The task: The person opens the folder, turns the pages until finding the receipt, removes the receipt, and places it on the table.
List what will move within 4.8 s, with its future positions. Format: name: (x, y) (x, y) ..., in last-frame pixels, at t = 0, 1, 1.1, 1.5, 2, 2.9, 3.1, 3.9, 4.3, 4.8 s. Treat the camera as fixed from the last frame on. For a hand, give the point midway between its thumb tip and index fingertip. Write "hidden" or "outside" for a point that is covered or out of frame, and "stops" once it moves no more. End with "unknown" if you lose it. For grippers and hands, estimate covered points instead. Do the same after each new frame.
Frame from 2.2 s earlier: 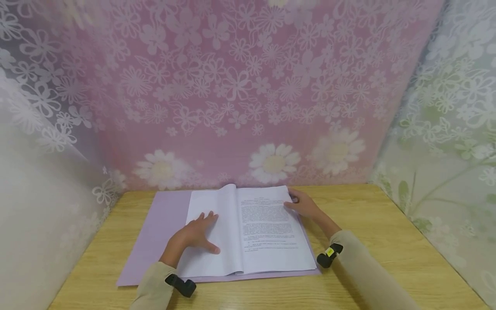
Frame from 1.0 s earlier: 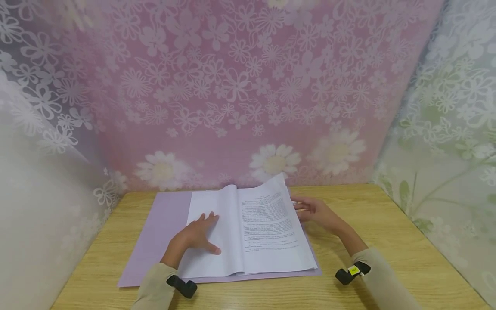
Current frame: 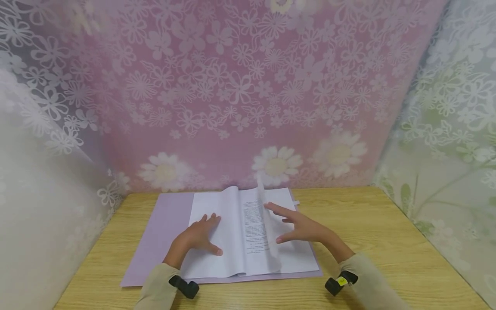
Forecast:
white page with printed paragraphs: (263, 226) (251, 229) (250, 229) (245, 230) (236, 230) (221, 229) (217, 229) (215, 232) stops
right hand: (276, 222) (260, 234) unknown

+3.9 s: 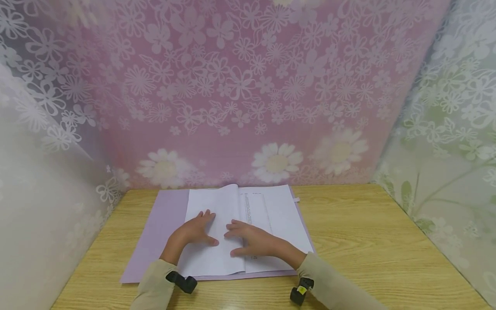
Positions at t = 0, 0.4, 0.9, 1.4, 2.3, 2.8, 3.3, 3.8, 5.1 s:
white page with printed table: (273, 227) (273, 227) (273, 227) (273, 227) (269, 231) (270, 230) (266, 229) (265, 228) (255, 226)

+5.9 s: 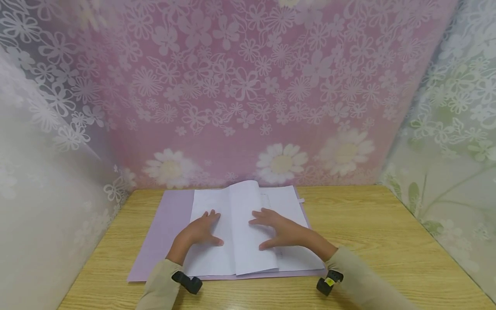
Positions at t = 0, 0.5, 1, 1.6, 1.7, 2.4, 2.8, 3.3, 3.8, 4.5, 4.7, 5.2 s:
white page with printed table: (253, 226) (245, 228) (242, 228) (239, 227) (237, 227) (226, 227) (222, 228) stops
left hand: (227, 227) (228, 227) (225, 210) (231, 212) (232, 214) unknown
right hand: (260, 235) (252, 236) (249, 237) (246, 235) (245, 235) (241, 236) (238, 239) (236, 241) (252, 214) (291, 191) (294, 192) (299, 200)

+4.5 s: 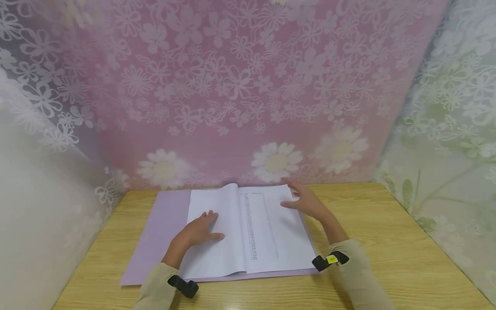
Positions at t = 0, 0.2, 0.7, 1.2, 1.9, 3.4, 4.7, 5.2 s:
white page with printed table: (274, 227) (274, 227) (274, 227) (272, 227) (273, 226) (270, 228) (258, 222) (244, 222)
right hand: (286, 191) (289, 191) (294, 199) (293, 200) (296, 189) (281, 208) (266, 219) (259, 224)

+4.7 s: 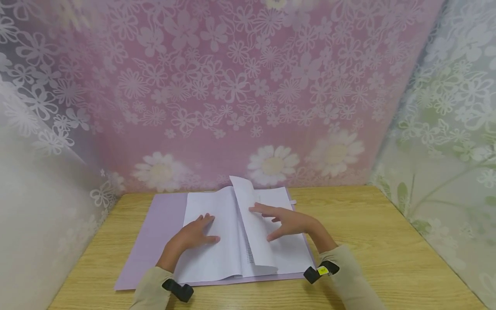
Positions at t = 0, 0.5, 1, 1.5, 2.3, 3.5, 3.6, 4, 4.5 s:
white page with printed table: (254, 225) (239, 225) (238, 228) (236, 229) (230, 228) (222, 229) (222, 229) (218, 229) (215, 229)
right hand: (263, 222) (256, 227) (255, 231) (254, 231) (252, 230) (246, 237) (245, 237) (243, 236) (241, 238)

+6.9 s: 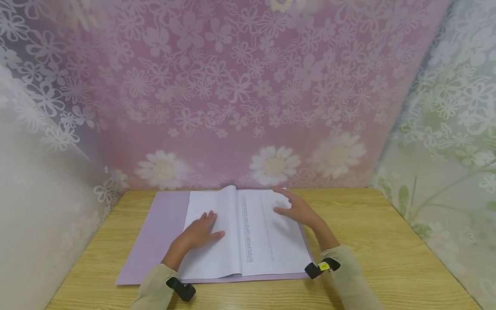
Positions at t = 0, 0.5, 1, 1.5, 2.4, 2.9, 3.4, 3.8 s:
right hand: (278, 199) (285, 201) (289, 204) (289, 204) (288, 203) (288, 192) stops

